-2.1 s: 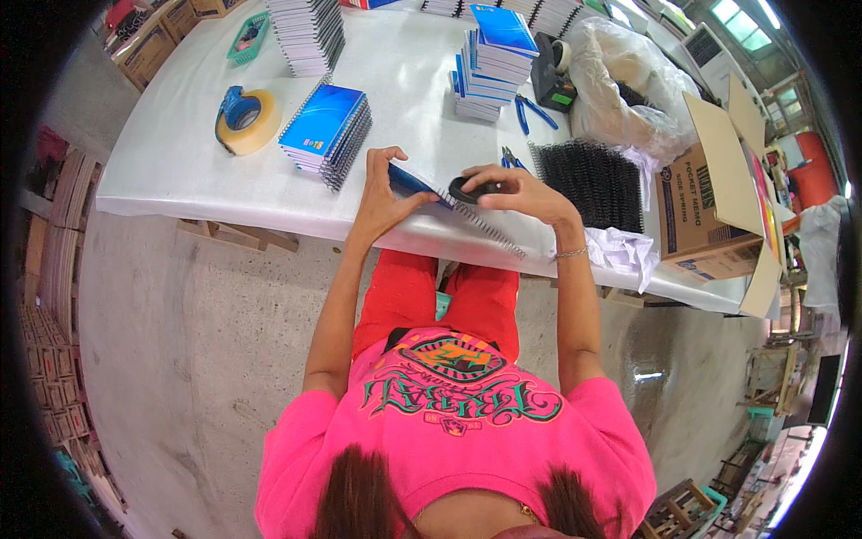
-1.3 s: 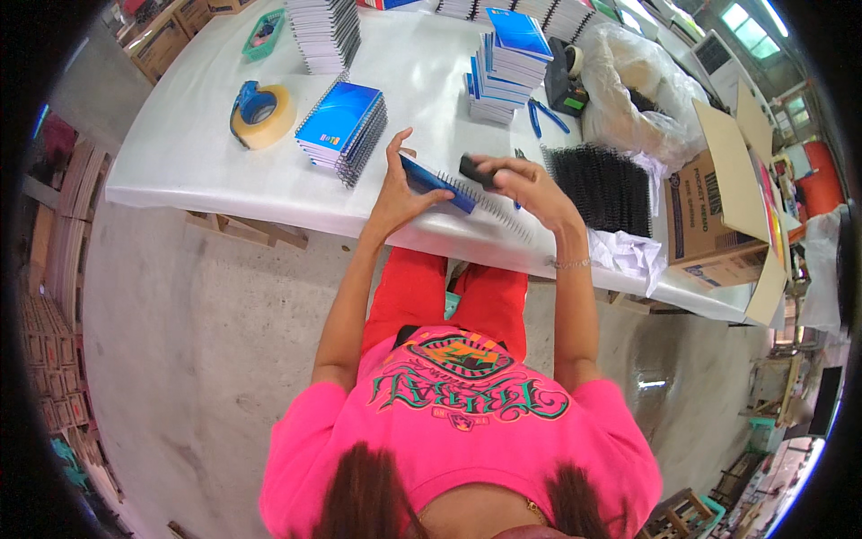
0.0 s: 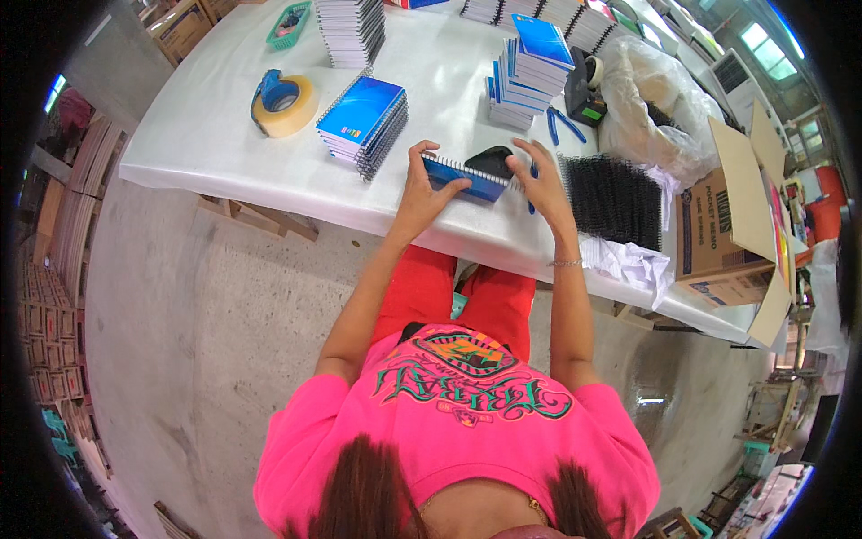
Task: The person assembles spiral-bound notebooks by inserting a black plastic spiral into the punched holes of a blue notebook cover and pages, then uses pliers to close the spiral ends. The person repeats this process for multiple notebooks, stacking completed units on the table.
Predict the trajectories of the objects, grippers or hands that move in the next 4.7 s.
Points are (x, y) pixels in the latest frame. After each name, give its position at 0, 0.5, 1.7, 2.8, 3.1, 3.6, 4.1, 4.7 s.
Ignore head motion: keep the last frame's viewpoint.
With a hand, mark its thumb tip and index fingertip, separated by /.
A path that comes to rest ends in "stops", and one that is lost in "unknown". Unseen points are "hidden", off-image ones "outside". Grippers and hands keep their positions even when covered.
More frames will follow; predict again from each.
blue notebook: (465, 181) (470, 174) (474, 173) (397, 91) (360, 68) (358, 111) (366, 115) (364, 117)
blue-handled pliers: (533, 178) (563, 185) (435, 199) (535, 177) (531, 178) (530, 178) (532, 179) (540, 183)
black spiral coil: (471, 171) (479, 163) (482, 163) (402, 55) (373, 44) hidden hidden hidden
left hand: (468, 184)/(432, 144) (447, 166)/(444, 158) (438, 172)/(449, 157) (359, 87)/(361, 73) (323, 39)/(340, 25) (392, 66)/(401, 73) (397, 88)/(409, 94) (396, 89)/(415, 91)
right hand: (508, 163)/(518, 145) (544, 193)/(579, 175) (431, 218)/(447, 176) (528, 186)/(541, 162) (523, 186)/(538, 162) (523, 188)/(538, 162) (524, 188)/(538, 163) (540, 162)/(550, 147)

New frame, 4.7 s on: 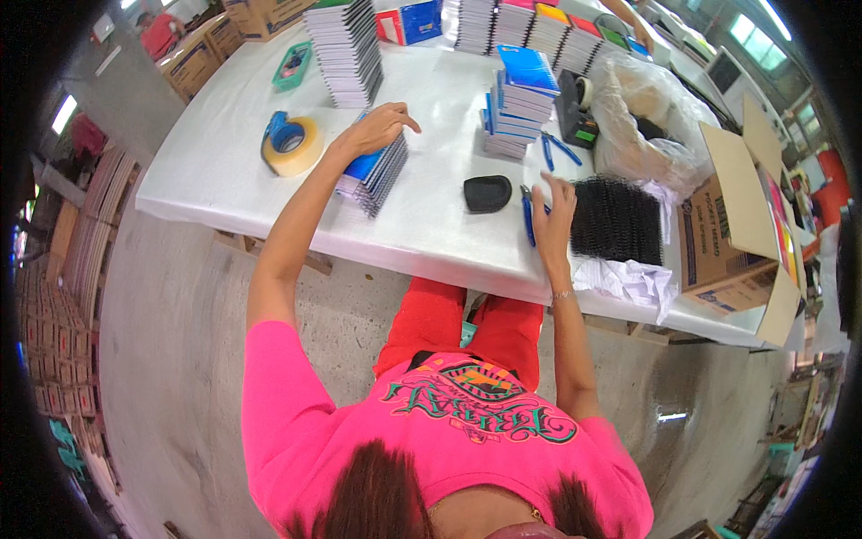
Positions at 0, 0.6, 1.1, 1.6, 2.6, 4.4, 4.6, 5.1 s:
blue notebook: (528, 69) (558, 61) (508, 199) (462, 232) (465, 229) (468, 225) stops
black spiral coil: hidden hidden hidden hidden (662, 227) (522, 235) (520, 238) (538, 241)
left hand: (394, 127)/(414, 128) (453, 115)/(488, 96) (487, 190)/(501, 174) (464, 237)/(468, 221) (497, 240)/(478, 222) (504, 241)/(485, 224) (502, 243)/(485, 224) (478, 221)/(473, 194)
right hand: (536, 189)/(545, 173) (558, 78)/(567, 80) (526, 205)/(524, 185) (640, 246)/(649, 239) (664, 231)/(661, 227) (519, 237)/(521, 227) (517, 241)/(515, 233) (510, 228)/(513, 227)

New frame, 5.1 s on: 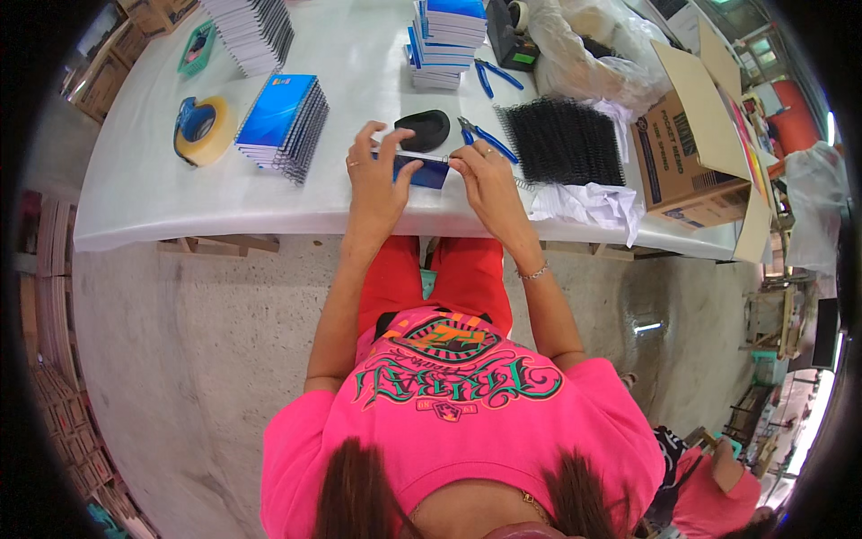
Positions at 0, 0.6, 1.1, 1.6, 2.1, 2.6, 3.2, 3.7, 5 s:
blue notebook: (411, 170) (379, 172) (379, 176) (387, 175) (392, 174) (397, 176) (396, 176) (397, 161) (402, 158)
black rubber pad: (423, 131) (421, 132) (444, 166) (451, 162) (431, 161) (411, 156) (404, 138) (421, 127) (421, 127)
blue-handled pliers: (477, 133) (477, 133) (477, 133) (477, 133) (477, 133) (477, 133) (477, 133) (474, 137) (372, 207)
black spiral coil: (488, 175) (465, 184) (433, 201) (432, 193) (430, 188) (424, 187) (407, 175) (405, 145) (402, 145)
left hand: (417, 164)/(406, 136) (386, 176)/(361, 156) (398, 186)/(358, 150) (404, 188)/(358, 138) (411, 188)/(363, 123) (415, 194)/(372, 128) (415, 194)/(372, 131) (371, 153)/(364, 144) (364, 170)/(368, 156)
right hand: (454, 165)/(457, 164) (415, 161)/(422, 132) (449, 182)/(459, 177) (444, 179)/(460, 169) (440, 174)/(449, 172) (428, 164)/(432, 162) (409, 157)/(424, 143) (466, 151)/(487, 120) (377, 221)/(377, 177)

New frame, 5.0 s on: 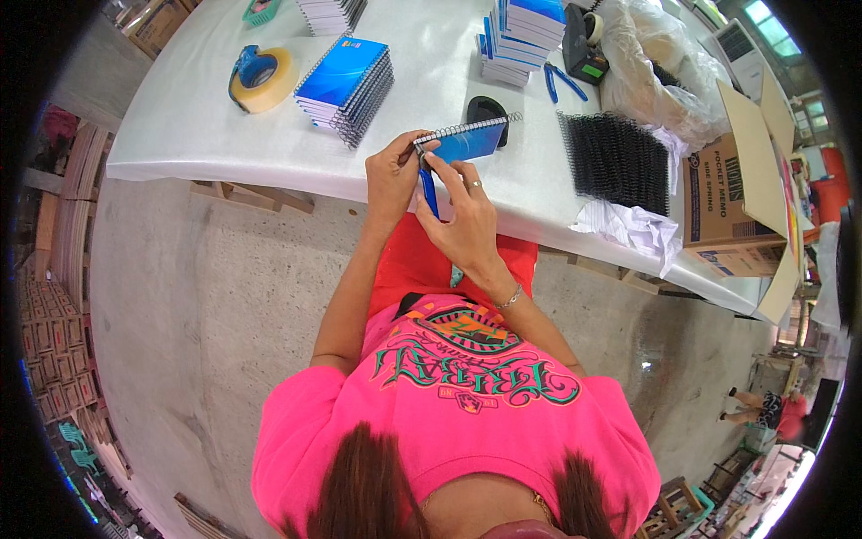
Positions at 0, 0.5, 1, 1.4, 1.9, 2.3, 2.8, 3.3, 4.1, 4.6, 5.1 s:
blue notebook: (463, 141) (463, 140) (391, 81) (337, 66) stops
blue notebook: (536, 9) (536, 9) (536, 9) (536, 9) (536, 9) outside outside outside (495, 155) (504, 160) (503, 159)
blue-handled pliers: (427, 182) (439, 186) (544, 138) (541, 134) (546, 140) stops
black spiral coil: (467, 128) (466, 125) (384, 49) (308, 52) (314, 62) stops
left hand: (421, 146)/(427, 133) (425, 149)/(431, 132) (352, 81)/(340, 70) (299, 67)/(291, 72) (299, 79)/(296, 83) (318, 68)/(305, 62) (438, 60)/(437, 53) (466, 80)/(468, 70) (453, 153)/(476, 137) (503, 175)/(480, 146) (510, 171)/(484, 144)
right hand: (426, 198)/(434, 154) (440, 187)/(435, 165) (533, 146)/(539, 126) (535, 140)/(544, 123) (569, 49)/(573, 42) (555, 6)/(557, 16) (559, 2)/(558, 9) outside (639, 154)/(652, 150) (656, 192)/(662, 194) (674, 194)/(677, 194)

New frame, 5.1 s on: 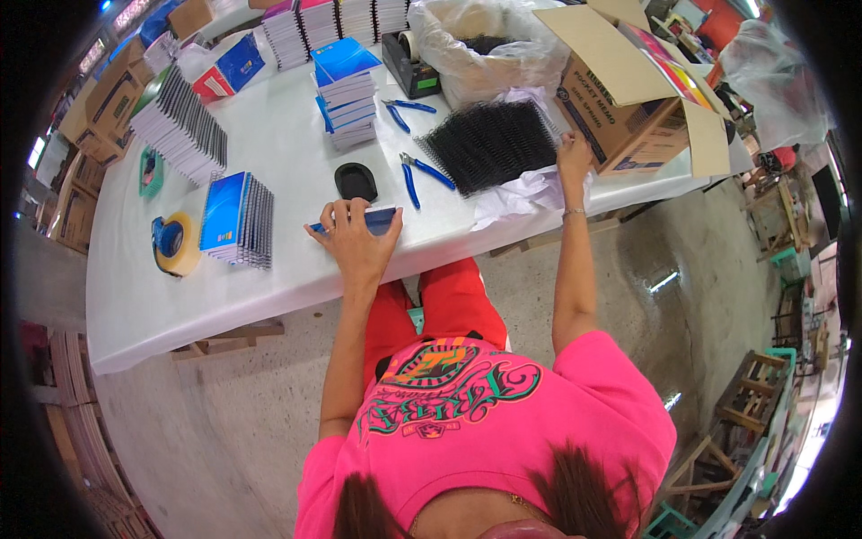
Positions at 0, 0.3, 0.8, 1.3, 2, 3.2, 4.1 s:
black spiral coil: (554, 125) (536, 116) hidden hidden (425, 216) (413, 197) (428, 214)
left hand: (398, 216)/(365, 208) (397, 216)/(366, 209) (397, 208)/(369, 204) (399, 209)/(370, 205) (401, 213)/(370, 205) (393, 207)/(370, 199) (355, 225)/(328, 214)
right hand: (561, 135)/(564, 133) (544, 117)/(542, 113) (404, 197)/(401, 183) (424, 287)/(416, 276) (427, 229)/(418, 221) (408, 199)/(408, 195) (385, 196)/(379, 190)

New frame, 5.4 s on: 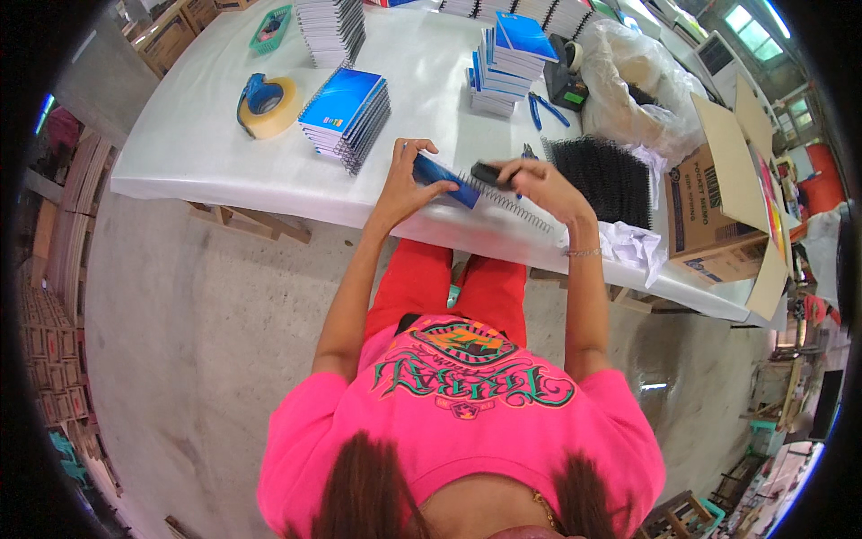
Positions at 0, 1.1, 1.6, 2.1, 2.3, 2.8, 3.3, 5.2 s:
blue notebook: (446, 182) (453, 184) (455, 184) (458, 185) (456, 184) (460, 183) (461, 180) (465, 162)
black rubber pad: (492, 177) (478, 171) (484, 171) (477, 176) (472, 168) (479, 159) (468, 142) (460, 141)
blue-handled pliers: (528, 155) (528, 155) (528, 155) (528, 155) (528, 155) (528, 155) hidden (447, 199)
black spiral coil: (506, 203) (484, 198) (479, 191) (480, 191) (477, 190) (473, 183) (472, 175) (466, 152)
left hand: (455, 191)/(432, 151) (462, 196)/(429, 131) (463, 195)/(432, 133) (465, 195)/(435, 131) (463, 195)/(434, 133) (463, 194)/(436, 133) (462, 186)/(437, 139) (435, 172)/(437, 158)
right hand: (500, 180)/(497, 182) (489, 177)/(492, 177) (490, 180)/(492, 184) (488, 176)/(492, 184) (491, 166)/(491, 171) (486, 163)/(485, 168) (482, 148)/(481, 144) (443, 211)/(456, 184)

